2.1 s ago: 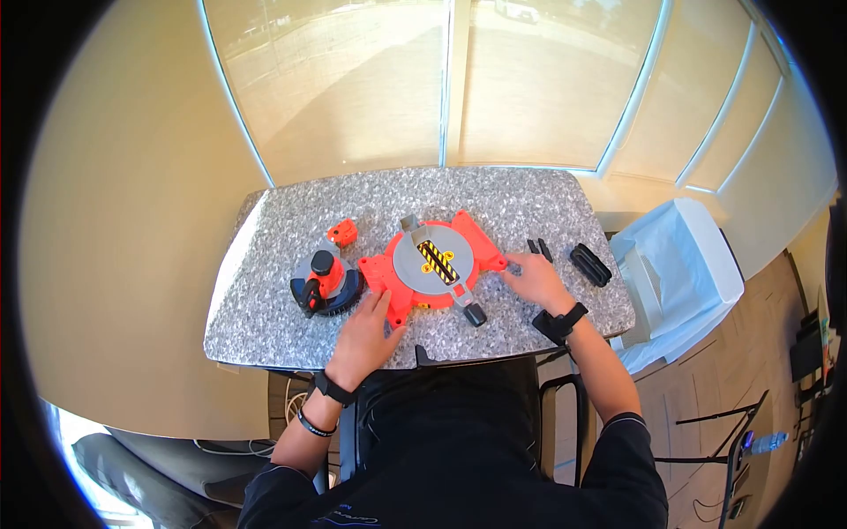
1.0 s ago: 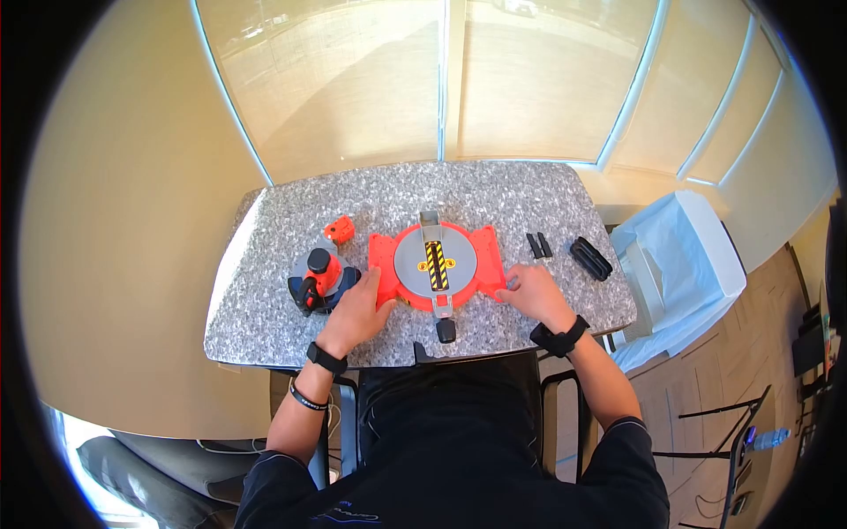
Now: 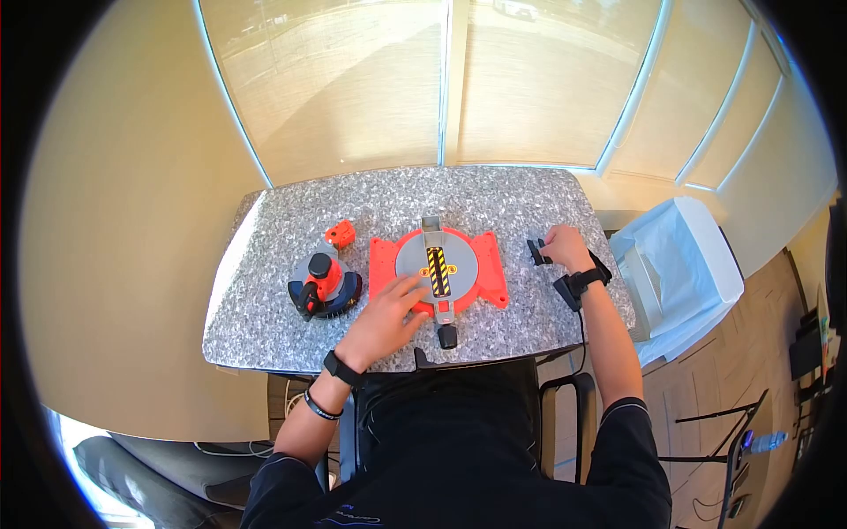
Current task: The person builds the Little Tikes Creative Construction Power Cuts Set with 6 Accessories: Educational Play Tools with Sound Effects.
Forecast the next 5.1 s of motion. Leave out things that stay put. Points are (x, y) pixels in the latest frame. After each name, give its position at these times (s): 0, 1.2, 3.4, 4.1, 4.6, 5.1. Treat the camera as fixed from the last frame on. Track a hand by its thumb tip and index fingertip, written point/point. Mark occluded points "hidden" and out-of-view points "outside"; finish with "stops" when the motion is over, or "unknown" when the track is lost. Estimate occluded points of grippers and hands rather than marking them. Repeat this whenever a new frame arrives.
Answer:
small black fence strip: (544, 251) (545, 250) (474, 250) stops
right hand: (541, 249)/(548, 242) (543, 254)/(551, 245) (486, 247)/(478, 242) stops

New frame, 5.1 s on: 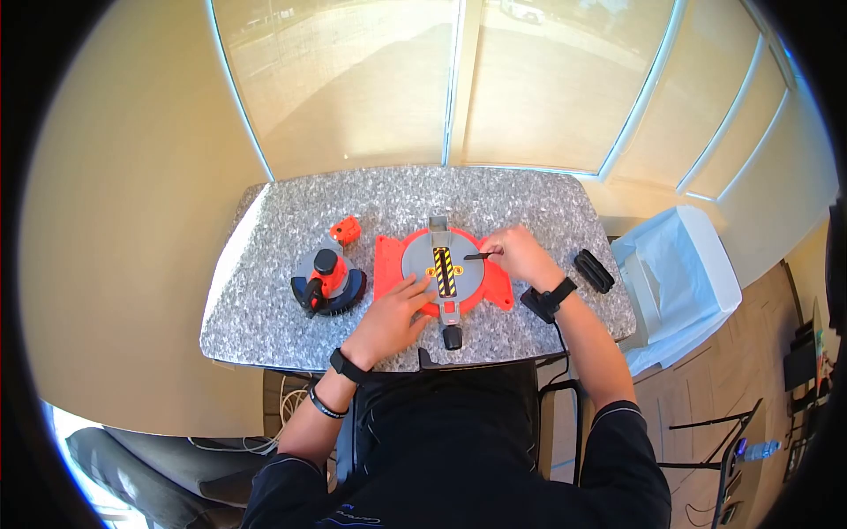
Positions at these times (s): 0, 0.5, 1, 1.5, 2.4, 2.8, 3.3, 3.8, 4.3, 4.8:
small black fence strip: (539, 255) (539, 255) (539, 255) (542, 255) (498, 256) (455, 265) (417, 252) (405, 253) stops
right hand: (492, 253)/(483, 248) (513, 238)/(510, 231) (533, 254)/(542, 244) (536, 255)/(545, 247) (501, 255)/(498, 247) (465, 261)/(464, 254) (468, 257)/(458, 247) (485, 272)/(475, 252) (490, 282)/(481, 253) (491, 282)/(482, 257)

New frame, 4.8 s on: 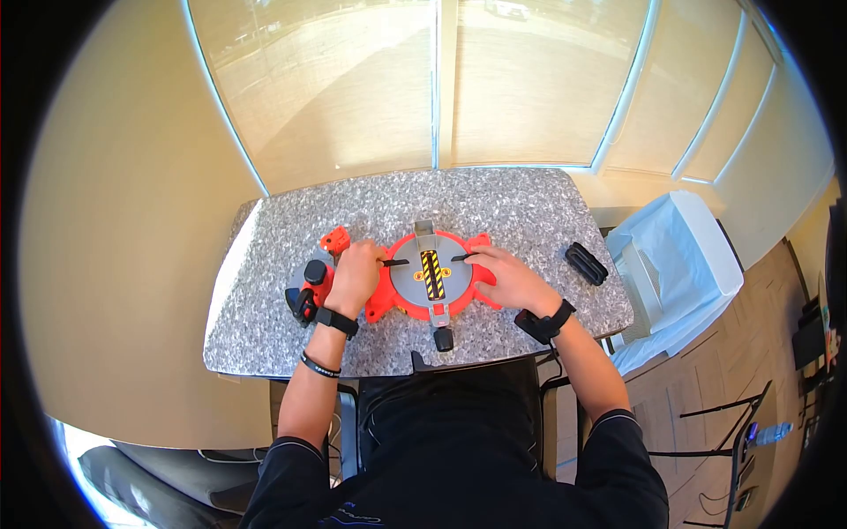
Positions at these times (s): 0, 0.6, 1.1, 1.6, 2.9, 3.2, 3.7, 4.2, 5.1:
red and black toy saw arm with blade: (319, 279) (319, 279) (319, 279) (319, 279) (320, 283) (321, 284) (322, 283) (318, 284) (318, 245)
left hand: (377, 258)/(384, 255) (377, 261)/(382, 258) (378, 261)/(384, 259) (386, 267)/(385, 258) (320, 284)/(303, 270) (316, 284)/(302, 282) (315, 291)/(299, 302) (312, 287)/(299, 301) (298, 252)/(284, 271)

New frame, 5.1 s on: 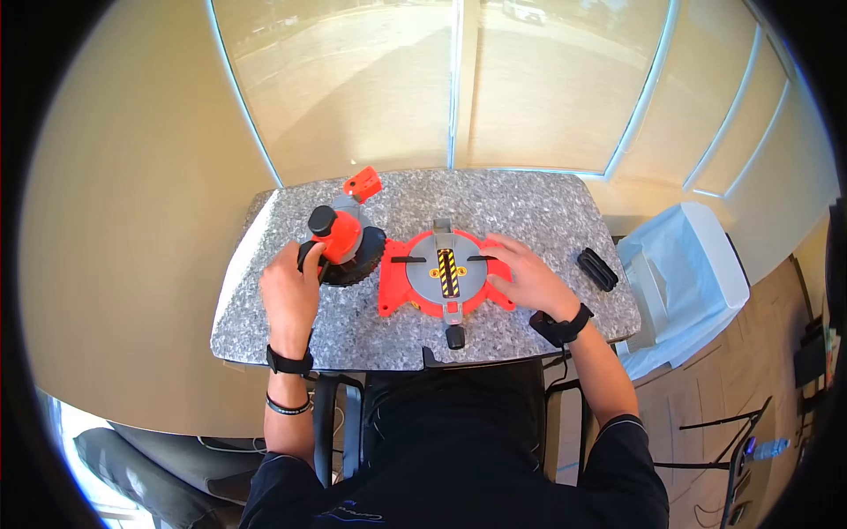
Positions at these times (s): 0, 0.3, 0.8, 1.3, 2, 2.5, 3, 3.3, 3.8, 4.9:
red and black toy saw arm with blade: (337, 237) (374, 229) (422, 238) (429, 238) (457, 192) (477, 189) (465, 198) (457, 210) (457, 213) (456, 223)
left hand: (317, 243)/(302, 261) (347, 238)/(330, 253) (405, 250)/(382, 247) (424, 250)/(396, 246) (388, 236)/(367, 206) (411, 291)/(410, 253) stops
right hand: (490, 276)/(483, 250) (482, 262)/(471, 228) (472, 213)/(464, 185) (462, 210)/(459, 188) (458, 205)/(459, 192) (462, 209)/(459, 203) (451, 212)/(444, 206) (446, 220)/(436, 209) (444, 221)/(434, 211) (448, 230)/(437, 215)

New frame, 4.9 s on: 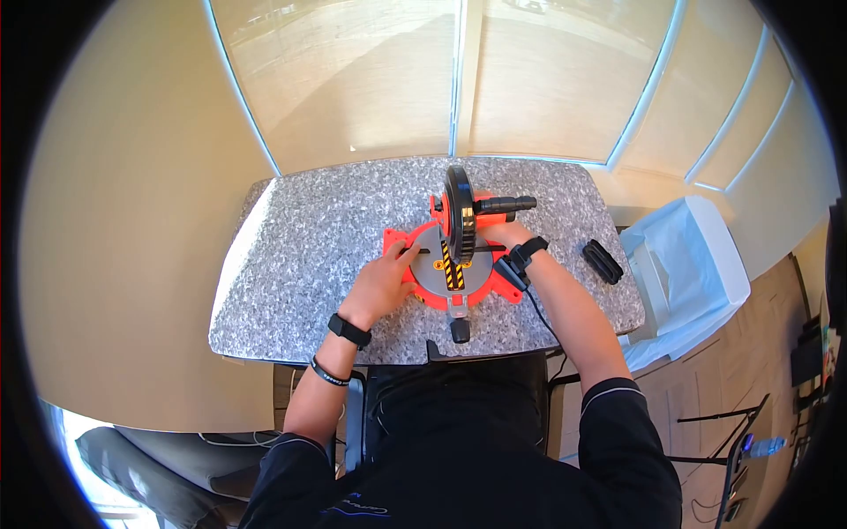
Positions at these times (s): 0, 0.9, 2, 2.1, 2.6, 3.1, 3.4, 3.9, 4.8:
red and black toy saw arm with blade: (464, 216) (464, 216) (465, 216) (465, 216) (465, 221) (465, 243) stops
right hand: (454, 221)/(443, 206) (453, 224)/(439, 203) (523, 170)/(516, 160) (515, 184)/(508, 174) (509, 217)/(504, 207) (505, 268)/(504, 257) (502, 283)/(502, 273) (498, 292)/(499, 282) (501, 281)/(503, 269)

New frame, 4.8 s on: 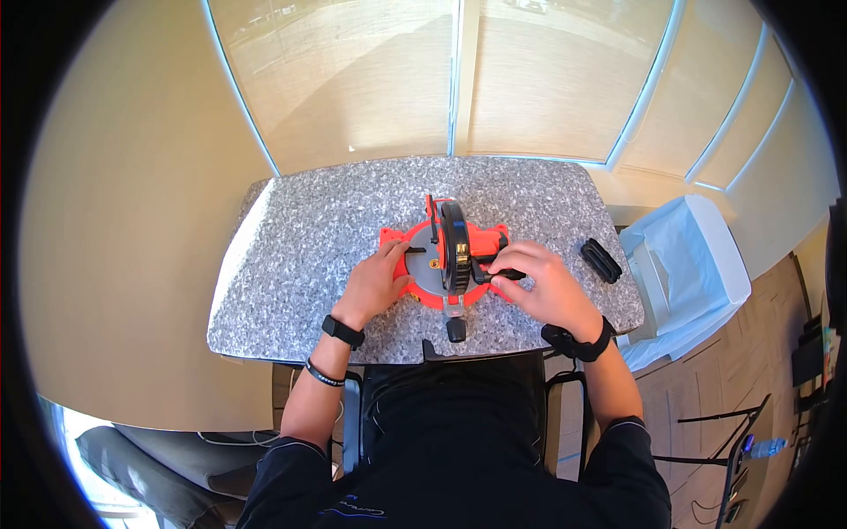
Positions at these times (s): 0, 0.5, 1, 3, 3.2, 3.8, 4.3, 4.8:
red and black toy saw arm with blade: (459, 246) (460, 229) (459, 216) (459, 251) (459, 248) (459, 225) stops
right hand: (496, 280)/(498, 268) (501, 240)/(500, 225) (502, 207)/(500, 195) (494, 293)/(497, 283) (494, 288)/(498, 278) (512, 257)/(502, 233) (569, 233)/(567, 207) (601, 260)/(608, 249)

